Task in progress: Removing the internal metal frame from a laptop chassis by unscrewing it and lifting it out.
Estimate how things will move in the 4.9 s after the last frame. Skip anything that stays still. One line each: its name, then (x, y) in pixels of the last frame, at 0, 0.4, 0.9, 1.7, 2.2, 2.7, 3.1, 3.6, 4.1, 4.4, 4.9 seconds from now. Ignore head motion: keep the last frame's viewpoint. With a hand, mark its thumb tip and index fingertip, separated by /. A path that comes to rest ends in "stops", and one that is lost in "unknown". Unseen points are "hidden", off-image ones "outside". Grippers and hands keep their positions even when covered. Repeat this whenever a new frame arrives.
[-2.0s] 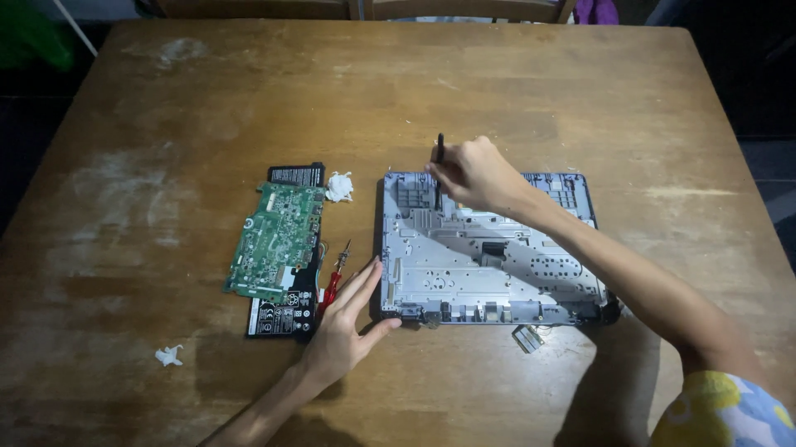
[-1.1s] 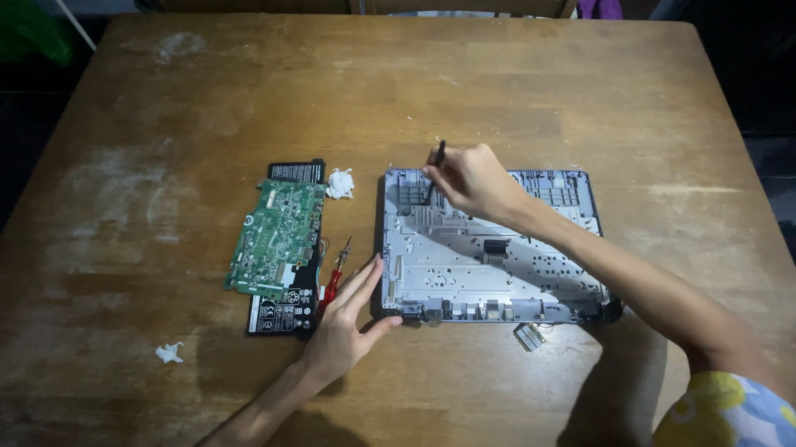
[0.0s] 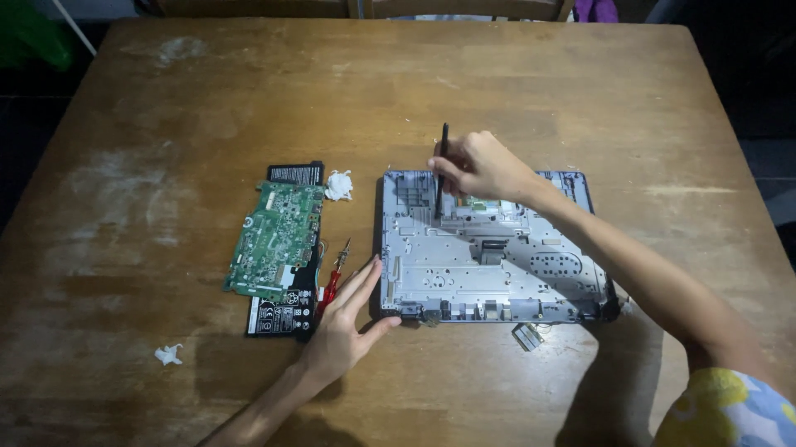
thin black brush tool: (442, 170) (451, 148) (464, 147) (513, 143) (525, 142) (535, 144) (533, 162) (542, 157) (542, 150) (541, 152) (548, 142)
right hand: (434, 167)/(437, 178) (456, 156)/(447, 152) (457, 145)/(463, 158) (506, 144)/(511, 155) (517, 148)/(520, 160) (530, 143)/(533, 162) (523, 159)/(538, 179) (533, 159)/(547, 182) (539, 149)/(561, 171) (532, 152)/(554, 176) (541, 141)/(569, 166)

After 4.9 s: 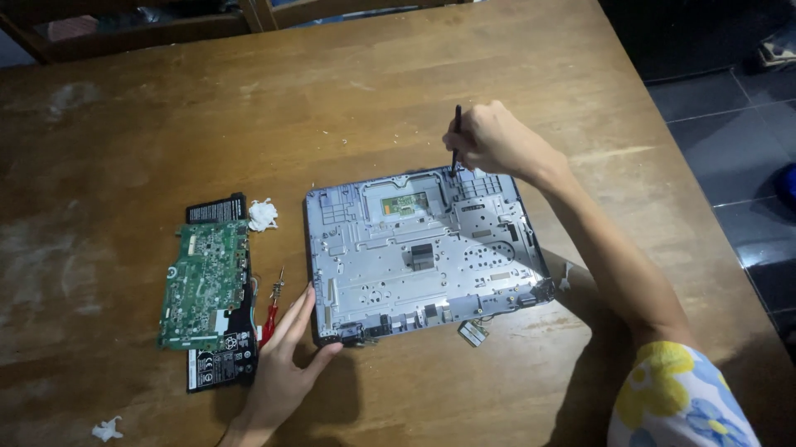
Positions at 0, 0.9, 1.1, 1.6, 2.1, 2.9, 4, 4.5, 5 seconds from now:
thin black brush tool: (455, 139) (463, 138) (460, 142) (497, 147) (480, 146) (495, 137) (509, 132) (504, 134) (512, 150)
right hand: (450, 139)/(479, 160) (452, 140)/(470, 166) (451, 142)/(473, 167) (488, 141)/(509, 165) (472, 146)/(484, 168) (486, 136)/(506, 160) (500, 131)/(518, 157) (494, 132)/(511, 156) (501, 148)/(518, 172)

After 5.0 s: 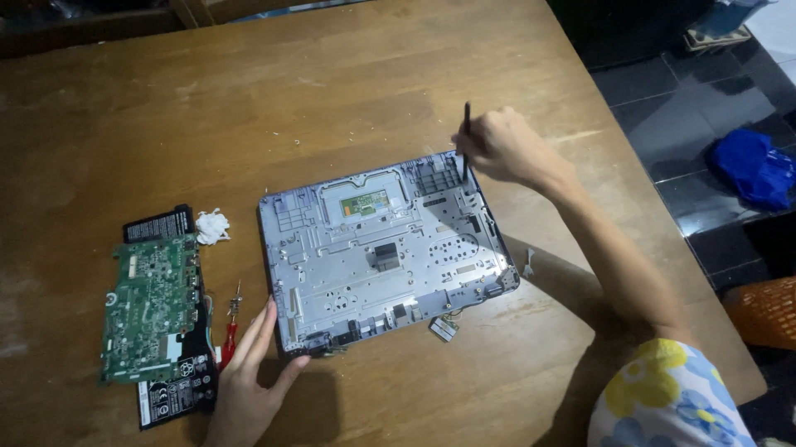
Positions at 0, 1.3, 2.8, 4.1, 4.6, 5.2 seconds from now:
thin black brush tool: (466, 142) (475, 153) (461, 148) (423, 167) (410, 161) (407, 168)
right hand: (456, 140)/(474, 163) (464, 152)/(480, 173) (452, 151)/(454, 157) (416, 169)/(423, 182) (395, 162)/(413, 182) (396, 172)/(405, 188)

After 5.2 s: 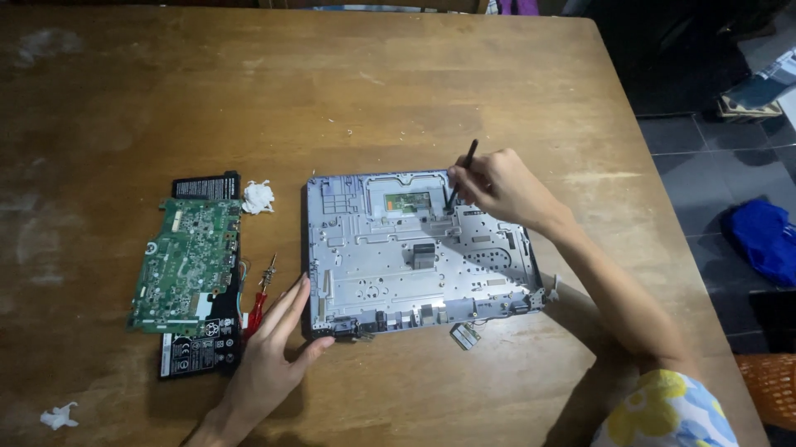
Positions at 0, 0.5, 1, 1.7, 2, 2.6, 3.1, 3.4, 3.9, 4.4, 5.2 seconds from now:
thin black brush tool: (461, 174) (448, 168) (428, 160) (394, 175) (406, 182) (412, 180) (424, 180) (419, 177) (426, 176) (435, 183) (441, 183)
right hand: (451, 176)/(454, 192) (442, 170)/(443, 183) (420, 158)/(439, 179) (382, 181)/(382, 194) (394, 187)/(398, 202) (401, 185)/(419, 202) (421, 181)/(415, 187) (416, 182)/(407, 190) (417, 179)/(441, 198) (425, 187)/(435, 205) (433, 184)/(445, 204)

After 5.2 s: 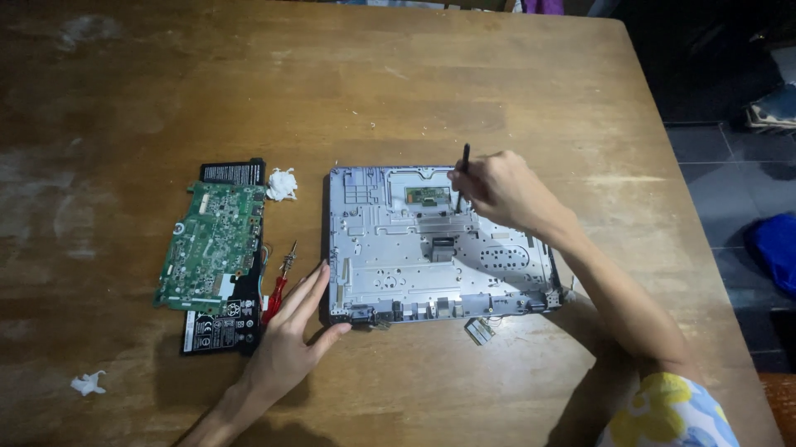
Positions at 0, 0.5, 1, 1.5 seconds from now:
thin black brush tool: (463, 178) (470, 185) (478, 184) (475, 188)
right hand: (455, 178)/(466, 198) (457, 187)/(466, 204) (470, 184)/(489, 206) (462, 194)/(471, 211)

